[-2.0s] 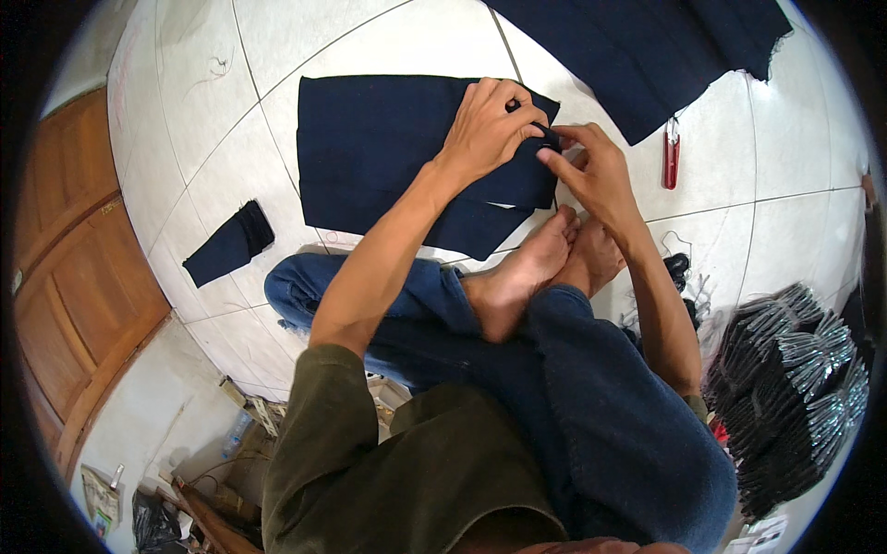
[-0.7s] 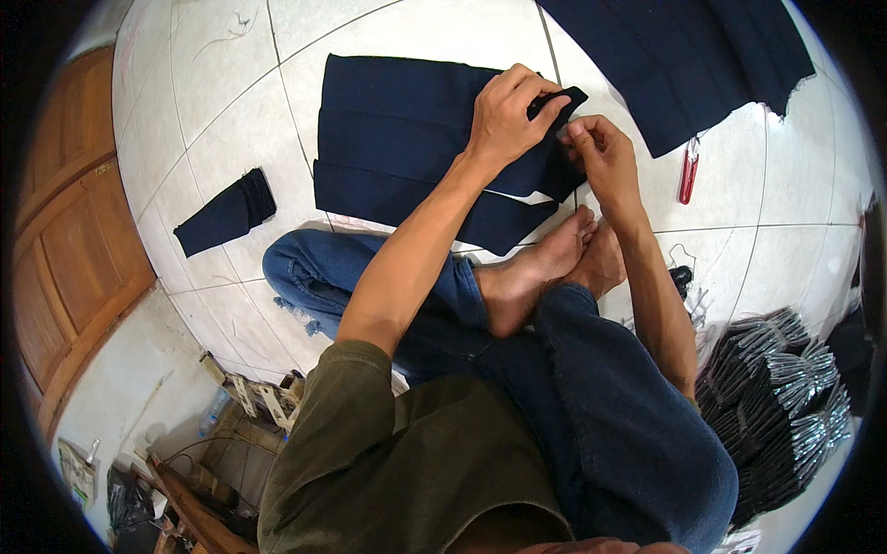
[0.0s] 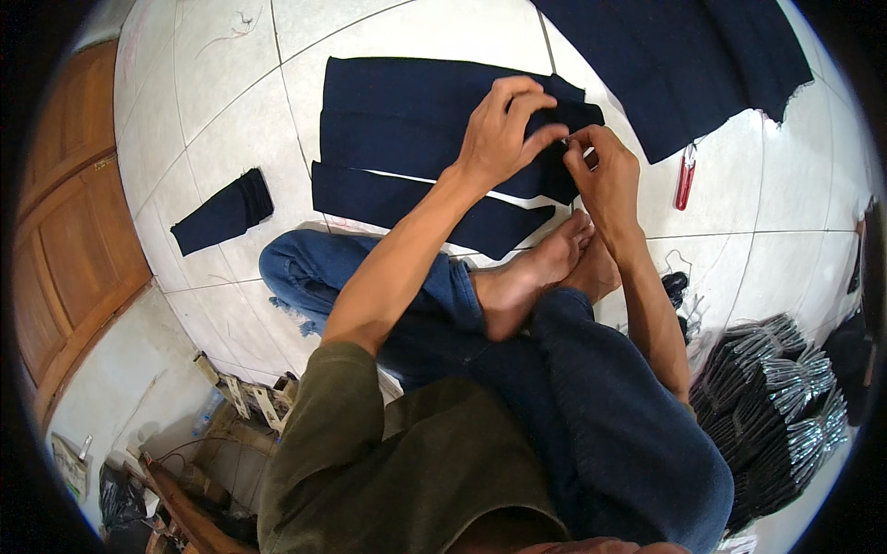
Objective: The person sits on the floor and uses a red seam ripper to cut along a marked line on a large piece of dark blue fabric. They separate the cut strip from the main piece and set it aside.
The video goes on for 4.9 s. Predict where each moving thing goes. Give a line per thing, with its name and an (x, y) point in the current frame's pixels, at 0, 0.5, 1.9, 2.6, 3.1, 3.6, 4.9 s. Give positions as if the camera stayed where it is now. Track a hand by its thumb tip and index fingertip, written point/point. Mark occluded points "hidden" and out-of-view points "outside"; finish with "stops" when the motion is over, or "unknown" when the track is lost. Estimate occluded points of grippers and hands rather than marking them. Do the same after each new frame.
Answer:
dark blue fabric strip: (441, 144) (427, 144) (459, 153) (481, 159) stops
dark blue fabric strip: (455, 86) (442, 90) (486, 105) (506, 100) (500, 102) (502, 106) (497, 99)
left hand: (564, 135)/(554, 111) (527, 149)/(525, 138) (379, 77)/(351, 51) (419, 80)/(372, 66) (422, 80)/(375, 69) (410, 70)/(370, 56) (430, 89)/(388, 66)
right hand: (572, 146)/(575, 142) (539, 179)/(547, 173) (685, 256)/(688, 265) (633, 231)/(644, 220) (681, 180)/(670, 209) (737, 278)/(724, 305) (603, 222)/(615, 219)

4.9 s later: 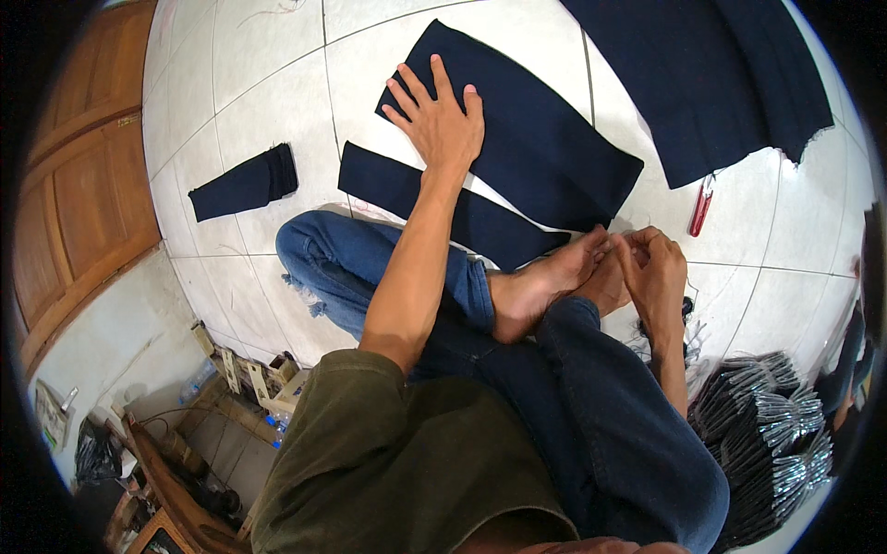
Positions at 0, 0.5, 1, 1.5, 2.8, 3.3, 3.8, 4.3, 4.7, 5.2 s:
dark blue fabric strip: (457, 216) (457, 216) (457, 216) (457, 216) (435, 178) (456, 161) (463, 164) (463, 164) hidden hidden
dark blue fabric strip: (506, 166) (504, 141) (501, 127) (501, 127) (501, 127) (503, 120) (499, 106) (504, 139) (444, 167) (442, 160)
dark blue fabric strip: (534, 108) (538, 92) (532, 64) stops
left hand: (470, 89)/(432, 60) (456, 60)/(426, 35) (672, 334)/(666, 315) (660, 294)/(654, 288) (517, 228)/(511, 196) (526, 224)/(520, 210) (553, 215)/(552, 211) (395, 73)/(407, 69) (353, 129)/(350, 138) (353, 125)/(340, 128)
right hand: (621, 239)/(632, 238) (681, 354)/(690, 371) (724, 376)/(684, 312) (719, 392)/(695, 386) (635, 236)/(639, 221) (596, 184)/(612, 163) (597, 157)/(613, 147) (620, 198)/(613, 184) (587, 224)/(579, 211) (597, 216)/(596, 200)

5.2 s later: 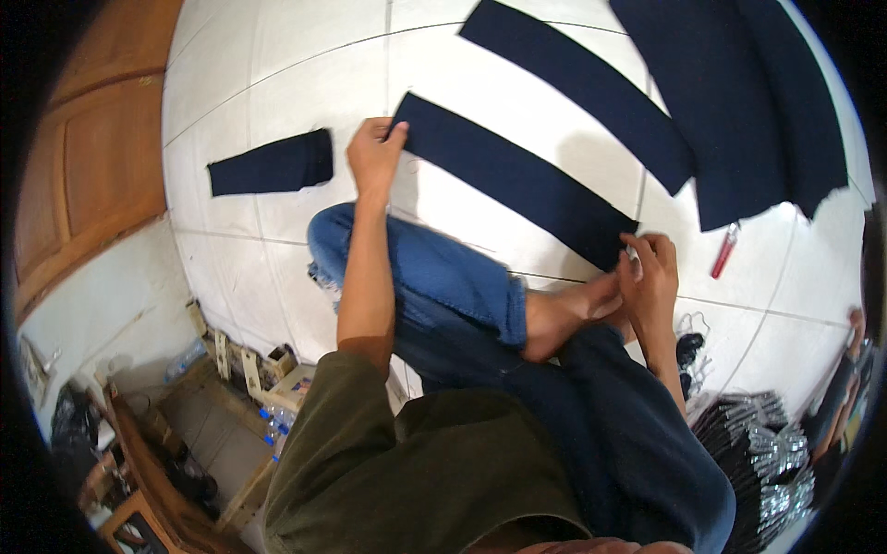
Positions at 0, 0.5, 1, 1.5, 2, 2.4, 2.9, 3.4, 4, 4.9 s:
dark blue fabric strip: (518, 177) (550, 193) (550, 193) hidden hidden hidden hidden hidden hidden hidden
dark blue fabric strip: (589, 84) (592, 86) (598, 158) (516, 175) (515, 177) (521, 171) (365, 129) (312, 159) (273, 167) (273, 167)
large dark blue fabric piece: (741, 104) (741, 104) (741, 104) (741, 104) (741, 104) (741, 104) (741, 104) (741, 104) (744, 90) (675, 134)
left hand: (400, 124)/(385, 125) (546, 165)/(548, 164) (484, 73)/(493, 74) (404, 124)/(398, 134) (407, 125)/(393, 123) (425, 122)/(396, 114) (262, 143)/(259, 143) (221, 179)/(221, 183) (618, 48)/outside (608, 160)/(616, 139)
right hand: (632, 249)/(634, 234) (661, 187)/(672, 192) (661, 268)/(677, 274) (612, 265)/(618, 252) (610, 267)/(616, 259) (602, 239)/(623, 212) (460, 148)/(474, 136) (340, 153)/(342, 154) (683, 220)/(706, 200) (692, 264)/(721, 249)

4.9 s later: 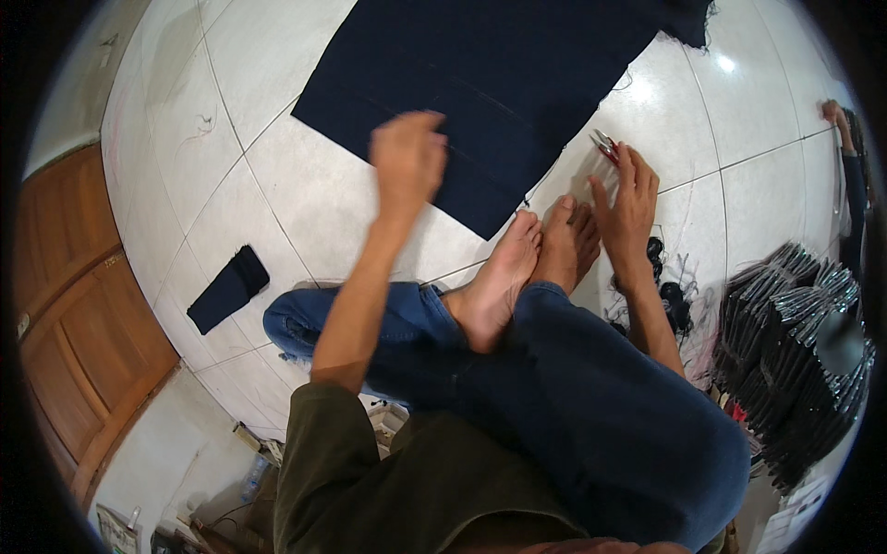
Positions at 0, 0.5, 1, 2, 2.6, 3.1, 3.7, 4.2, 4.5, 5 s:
large dark blue fabric piece: (492, 76) (486, 80) (482, 80) (485, 88) (477, 95) stops
red thread snips: (608, 150) (624, 174) (592, 173) (601, 175) (644, 194) hidden hidden hidden hidden (654, 181)
left hand: (446, 143)/(439, 121) (551, 195)/(545, 175) (558, 170)/(553, 166) (533, 172)/(534, 159) (581, 168)/(574, 129) (578, 180)/(583, 129) (578, 181)/(583, 129) (577, 181)/(583, 129) (577, 178)/(585, 128) (564, 147)/(579, 147)
right hand: (597, 180)/(615, 147) (613, 170)/(624, 153) (589, 181)/(595, 162) (572, 168)/(560, 171) (633, 190)/(646, 188) (589, 169)/(592, 168) (586, 164)/(587, 166) (585, 166)/(587, 167) (590, 166)/(594, 165) (586, 176)/(594, 168)

